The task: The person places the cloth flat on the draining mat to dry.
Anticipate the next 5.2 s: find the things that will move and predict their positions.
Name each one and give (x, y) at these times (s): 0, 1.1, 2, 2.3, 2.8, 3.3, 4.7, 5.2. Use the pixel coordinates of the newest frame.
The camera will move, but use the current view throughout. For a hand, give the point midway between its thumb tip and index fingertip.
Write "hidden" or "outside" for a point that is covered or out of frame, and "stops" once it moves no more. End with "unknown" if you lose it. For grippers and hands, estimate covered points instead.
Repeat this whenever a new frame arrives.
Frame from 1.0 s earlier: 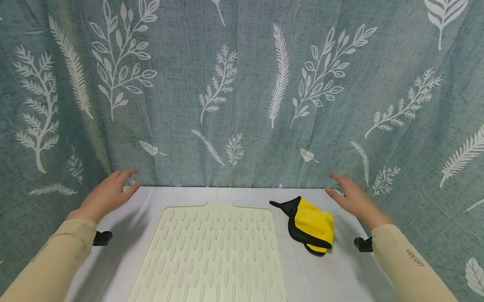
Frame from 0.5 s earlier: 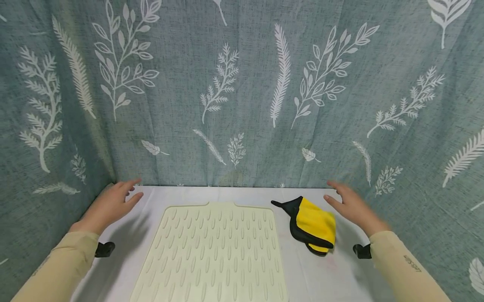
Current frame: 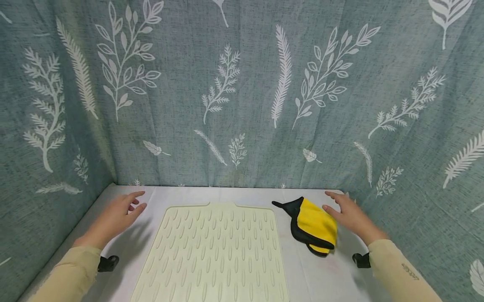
yellow cloth with black trim: (314, 226) (312, 225) (311, 225) (307, 215) (284, 212) (238, 224) (228, 244) (229, 245)
left hand: (141, 198) (149, 243) (147, 247) (147, 247) (146, 247) (147, 247) (205, 231) (209, 237)
right hand: (316, 199) (307, 216) (307, 215) (303, 205) (280, 200) (237, 208) (253, 246) (243, 264)

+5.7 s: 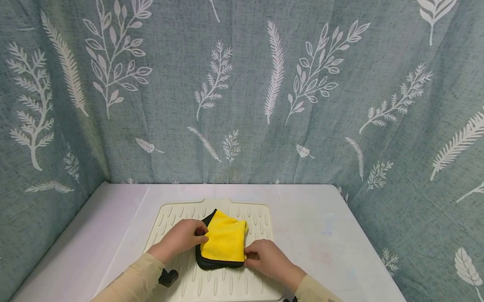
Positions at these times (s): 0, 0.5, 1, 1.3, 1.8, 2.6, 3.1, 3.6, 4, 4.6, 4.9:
yellow cloth with black trim: (223, 241) (221, 238) (215, 233) (214, 226) (213, 225) (213, 225) (213, 223) (213, 224) (212, 225) (216, 258) (216, 258)
left hand: (203, 236) (196, 231) (163, 224) (161, 213) (167, 205) (211, 243) (211, 250) (205, 246) (184, 238) (180, 243) (179, 225)
right hand: (236, 258) (242, 247) (265, 219) (261, 204) (257, 198) (233, 225) (230, 231) (235, 229) (248, 226) (255, 236) (257, 216)

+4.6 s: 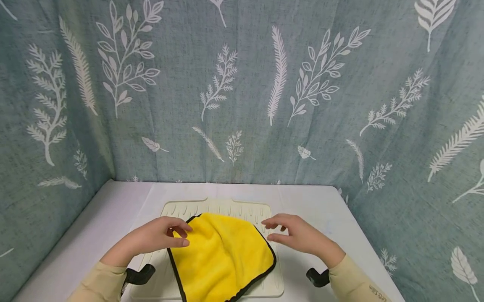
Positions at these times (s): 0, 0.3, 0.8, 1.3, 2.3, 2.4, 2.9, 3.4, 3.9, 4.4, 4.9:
yellow cloth with black trim: (220, 256) (220, 256) (220, 256) (220, 256) (220, 248) (221, 246) (224, 242) (224, 244) (224, 244) (223, 245) (225, 239)
left hand: (186, 238) (184, 221) (173, 223) (165, 234) (170, 223) (172, 217) (181, 203) (173, 208) (183, 213) (183, 211) (183, 203)
right hand: (258, 232) (260, 214) (241, 206) (231, 218) (243, 212) (247, 210) (249, 217) (253, 208) (243, 215) (241, 218) (249, 205)

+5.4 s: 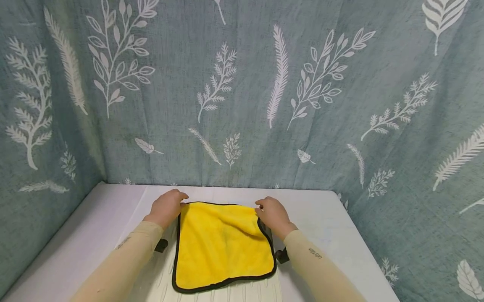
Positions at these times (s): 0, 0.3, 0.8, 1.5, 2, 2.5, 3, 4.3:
yellow cloth with black trim: (224, 245) (223, 244) (223, 244) (223, 244) (222, 244) (219, 243) (209, 252) (210, 252)
left hand: (182, 202) (178, 210) (180, 256) (180, 275) (176, 275) (166, 270) (148, 282) (176, 207)
right hand: (249, 208) (257, 213) (261, 255) (259, 269) (260, 269) (254, 273) (242, 295) (252, 213)

